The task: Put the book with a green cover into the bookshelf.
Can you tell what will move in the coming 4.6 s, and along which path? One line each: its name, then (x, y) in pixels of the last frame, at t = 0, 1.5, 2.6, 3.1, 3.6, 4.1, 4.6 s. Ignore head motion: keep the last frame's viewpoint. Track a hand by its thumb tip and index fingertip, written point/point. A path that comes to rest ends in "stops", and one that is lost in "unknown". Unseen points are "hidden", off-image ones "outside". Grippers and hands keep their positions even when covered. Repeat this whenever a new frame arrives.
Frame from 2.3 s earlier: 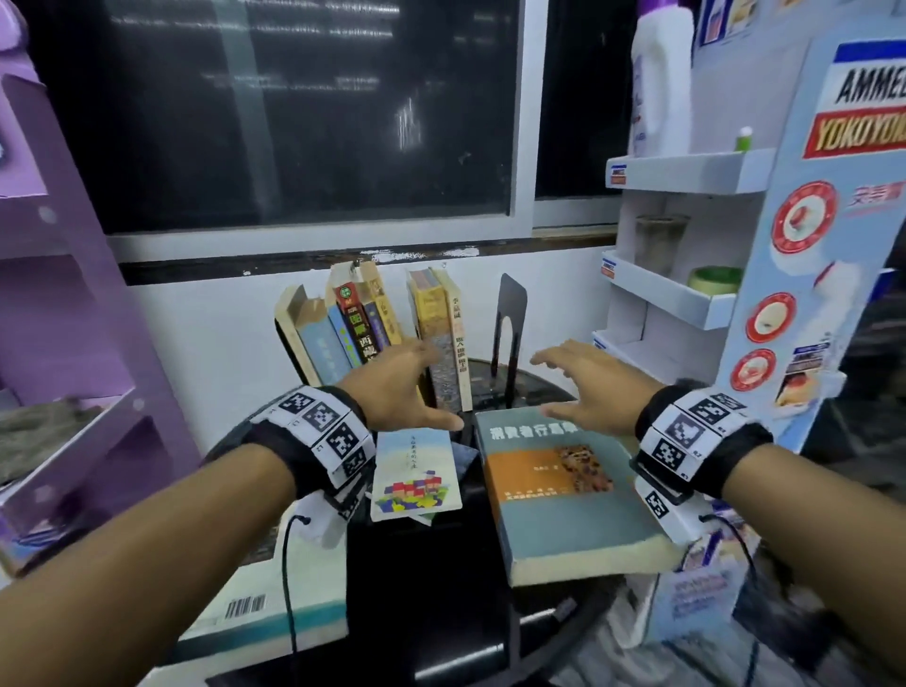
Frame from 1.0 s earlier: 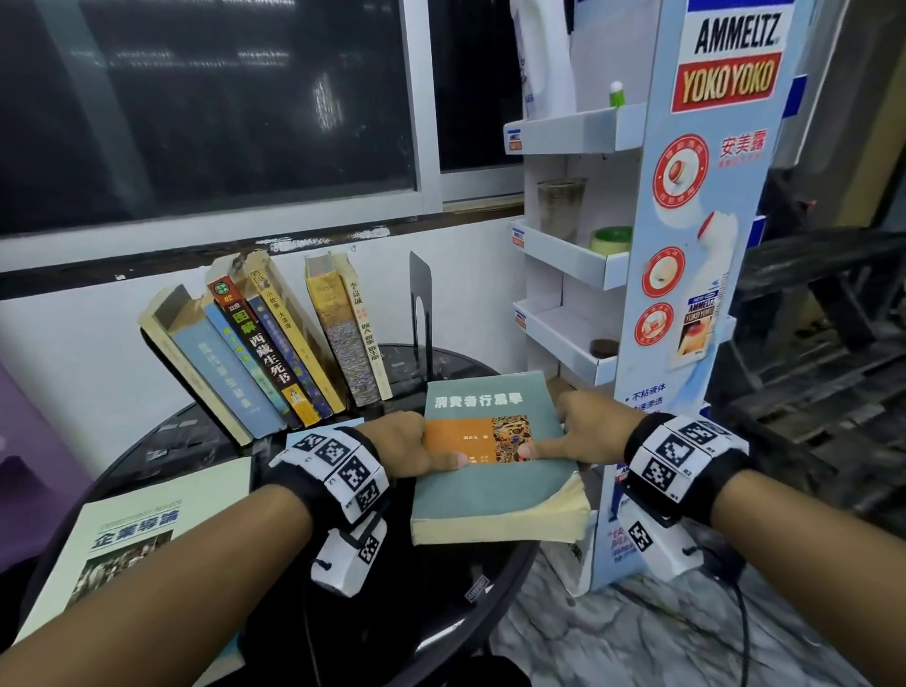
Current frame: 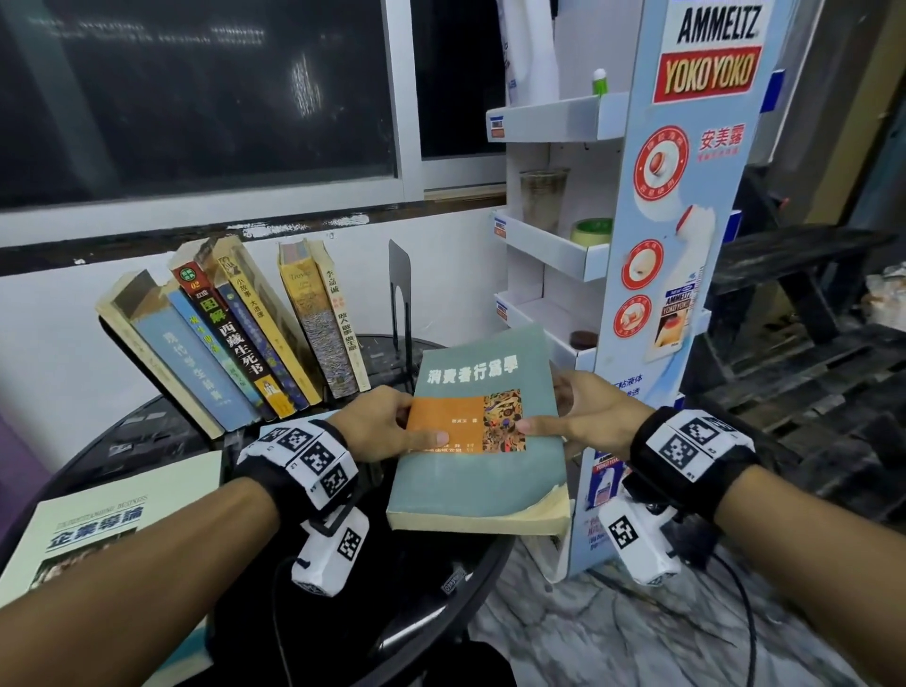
thick green book with orange band: (478, 432) (445, 358) (429, 376) (424, 352) (389, 315) (372, 303) (366, 301)
left hand: (446, 442)/(435, 424) (404, 390)/(396, 337) (453, 413)/(411, 310) (415, 383)/(389, 288) (342, 310)/(319, 223) (330, 319)/(311, 257) (324, 318)/(307, 258)
right hand: (515, 430)/(520, 392) (462, 351)/(497, 299) (415, 329)/(460, 300) (417, 294)/(460, 272) (386, 262)/(425, 237) (367, 247)/(405, 225) (359, 236)/(396, 215)

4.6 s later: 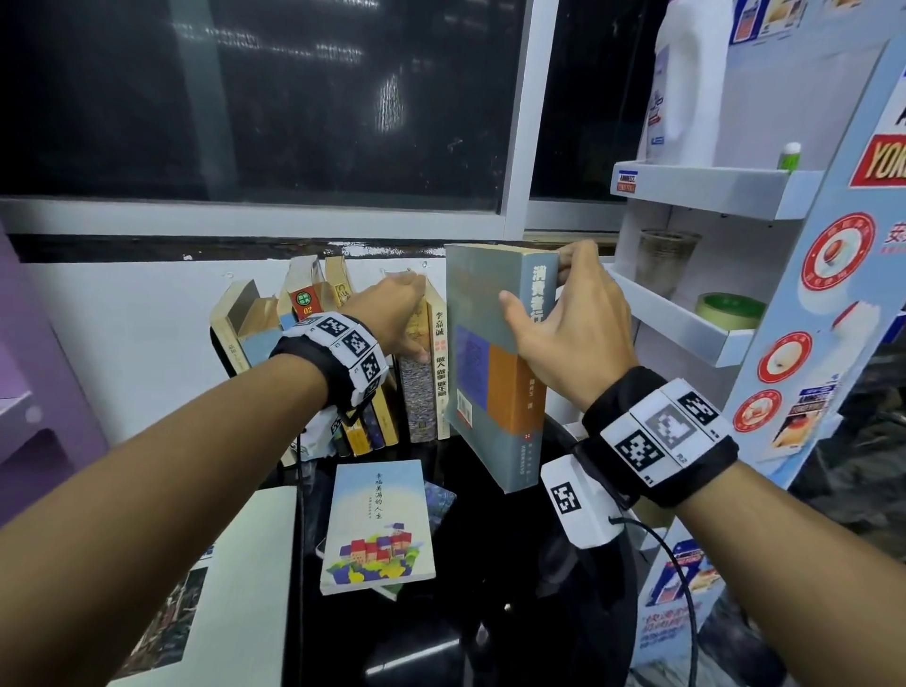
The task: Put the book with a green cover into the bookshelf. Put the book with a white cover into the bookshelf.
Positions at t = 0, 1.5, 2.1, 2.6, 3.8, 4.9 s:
thick green book with orange band: (498, 365) (459, 333) (459, 343) (461, 346) (448, 348) (448, 348)
large white book with teal stripe: (212, 602) (212, 602) (212, 602) (212, 602) (212, 602) (148, 670)
left hand: (424, 360)/(414, 292) (425, 363)/(417, 284) (424, 361)/(415, 284) (428, 361)/(418, 286) (409, 383)/(395, 298) (119, 671)/(80, 651)
right hand: (503, 292)/(548, 276) (449, 300)/(483, 287) (447, 312)/(480, 287) (457, 359)/(462, 274) (438, 370)/(443, 292) (220, 632)/(281, 581)

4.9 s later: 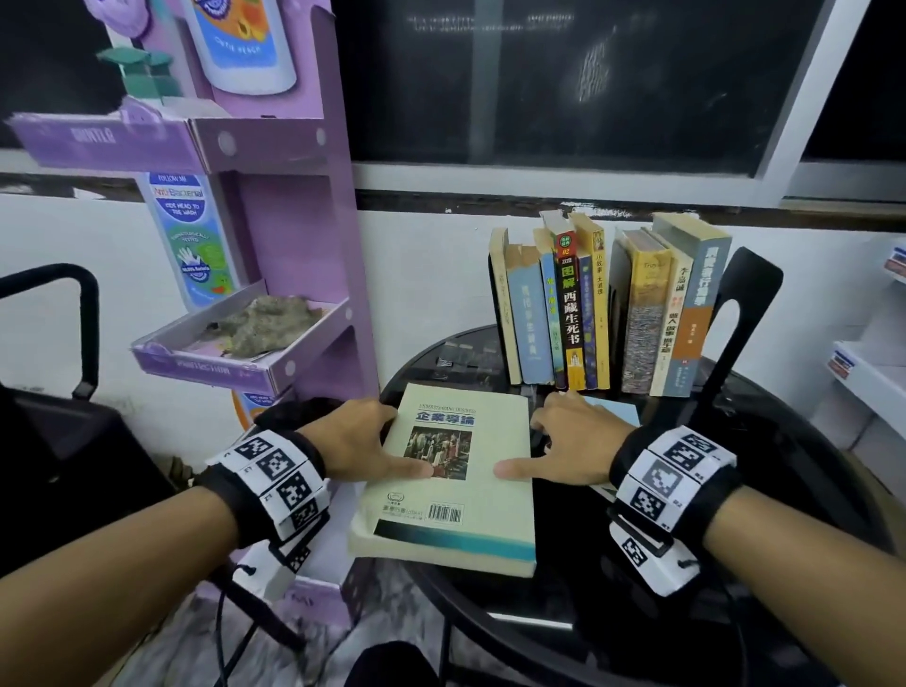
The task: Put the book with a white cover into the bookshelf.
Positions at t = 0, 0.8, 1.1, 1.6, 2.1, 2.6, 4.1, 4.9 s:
large white book with teal stripe: (453, 475) (455, 478) (457, 475) (457, 454) (458, 373) (461, 378) (803, 327) (821, 327)
left hand: (433, 470)/(410, 451) (441, 453)/(419, 449) (429, 447)/(416, 439) (418, 411)/(406, 401) (410, 352)/(403, 319) (408, 358)/(407, 313) (686, 290)/(699, 226) (695, 297)/(702, 227)
right hand: (495, 469)/(530, 454) (493, 473)/(496, 442) (493, 474)/(494, 439) (486, 462)/(502, 439) (507, 369)/(533, 304) (515, 374)/(520, 308) (882, 308)/outside (893, 307)/outside

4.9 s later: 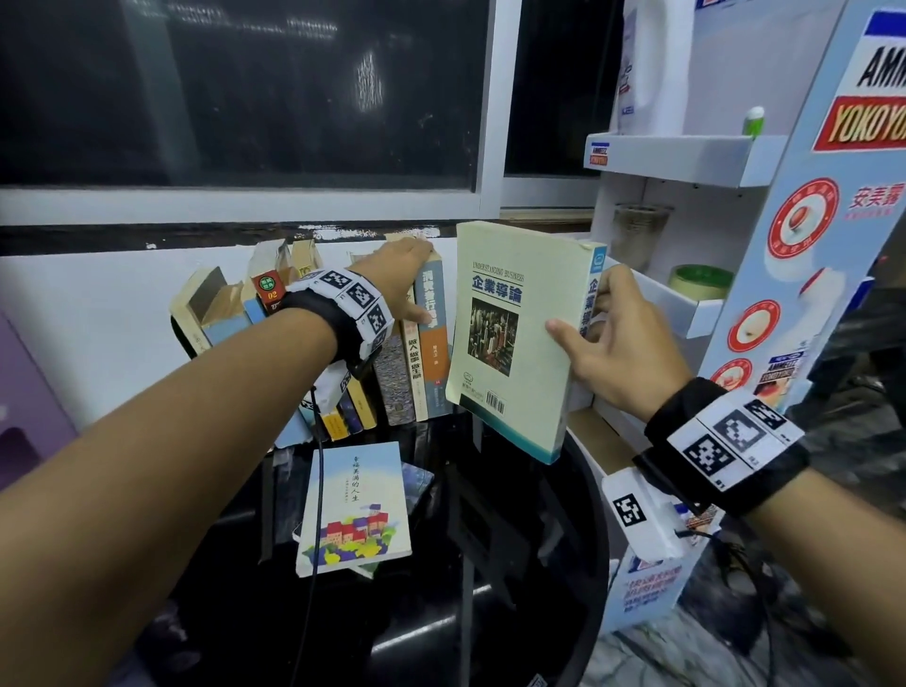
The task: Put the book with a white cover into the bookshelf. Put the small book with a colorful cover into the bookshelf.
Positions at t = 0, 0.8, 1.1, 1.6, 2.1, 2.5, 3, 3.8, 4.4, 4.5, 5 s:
large white book with teal stripe: (521, 337) (485, 314) (465, 294) (426, 285) (406, 307) (410, 318) (415, 324) (417, 325) (372, 336) stops
left hand: (428, 320)/(423, 249) (430, 319)/(423, 243) (429, 317)/(421, 244) (428, 319)/(419, 248) (425, 321)/(417, 252) (426, 320)/(418, 252) (426, 316)/(416, 251) (426, 323)/(417, 270) (350, 480)/(336, 410) (337, 496)/(319, 432) (342, 521)/(323, 494)
right hand: (552, 319)/(583, 289) (524, 285)/(554, 256) (503, 263)/(533, 231) (460, 286)/(487, 268) (446, 307)/(467, 294) (447, 315)/(465, 300) (449, 348)/(448, 317) (447, 341)/(457, 308) (393, 448)/(406, 406) (384, 467)/(402, 423) (374, 514)/(409, 477)

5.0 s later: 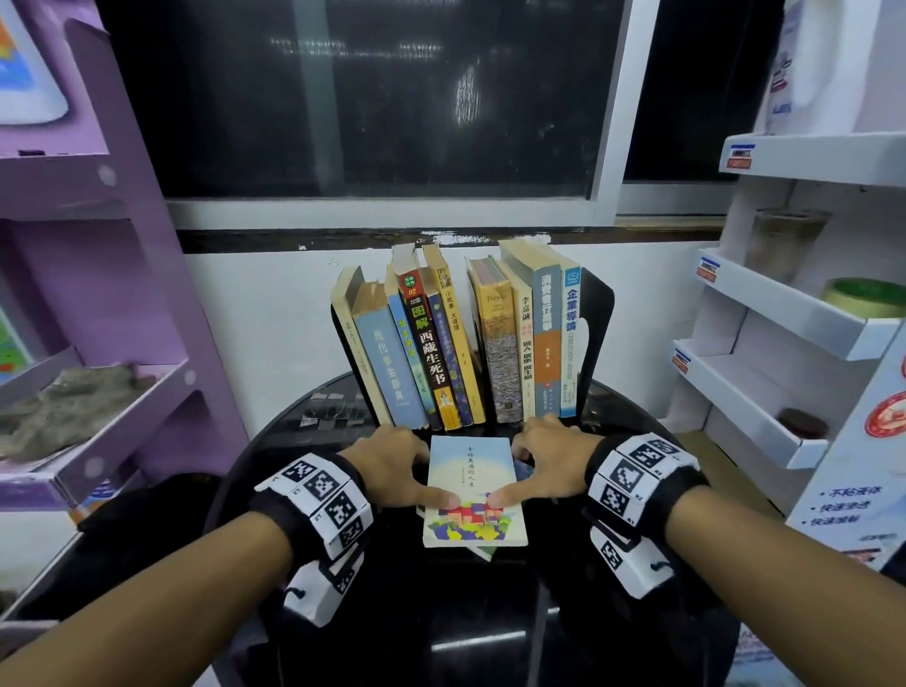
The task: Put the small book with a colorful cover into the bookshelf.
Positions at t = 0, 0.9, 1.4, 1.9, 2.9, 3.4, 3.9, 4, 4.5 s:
small book with colorful houses cover: (473, 490) (477, 420) (492, 379) (500, 355) (482, 336) (470, 336) (469, 358) stops
left hand: (465, 502)/(439, 477) (440, 419)/(438, 365) (449, 376)/(445, 313) (448, 324)/(443, 253) (445, 325)/(439, 269) stops
right hand: (491, 502)/(519, 473) (503, 424)/(517, 382) (518, 377)/(535, 348) (521, 353)/(541, 324) (492, 333)/(500, 305) (472, 336)/(462, 283) (465, 348)/(455, 309) (468, 352)/(457, 312) (467, 354)/(460, 327)

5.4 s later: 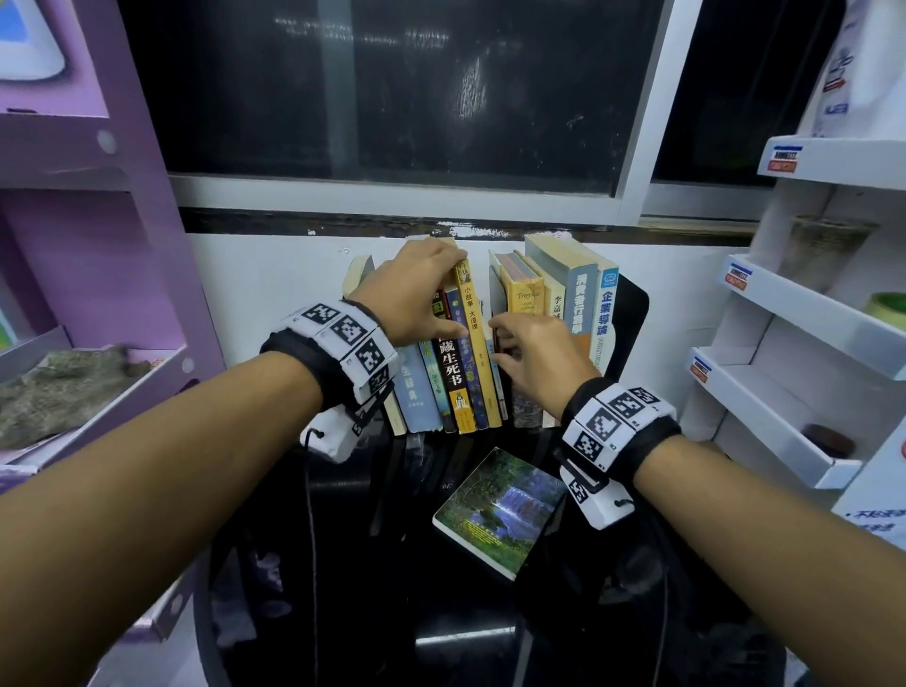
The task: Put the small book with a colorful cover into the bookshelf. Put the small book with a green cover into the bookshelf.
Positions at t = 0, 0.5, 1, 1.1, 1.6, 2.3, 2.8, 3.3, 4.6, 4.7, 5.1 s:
small green waterfall book: (501, 511) (501, 511) (501, 509) (501, 508) (502, 517) (501, 516) (502, 506) (502, 450) (531, 366) (530, 365) (525, 362)
left hand: (465, 333)/(460, 257) (466, 477)/(462, 420) (459, 527)/(452, 482) (455, 529)/(451, 487) (472, 547)/(459, 501) (481, 527)/(456, 474) (463, 516)/(459, 469) (466, 437)/(456, 413) (454, 321)/(453, 250) (454, 323)/(453, 251) (452, 322)/(450, 257)
right hand: (493, 360)/(489, 328) (519, 467)/(548, 437) (516, 533)/(591, 508) (517, 538)/(591, 511) (523, 542)/(546, 481) (525, 540)/(556, 494) (523, 536)/(557, 492) (522, 466)/(546, 418) (554, 364)/(575, 344) (552, 362)/(572, 342) (540, 356)/(560, 338)

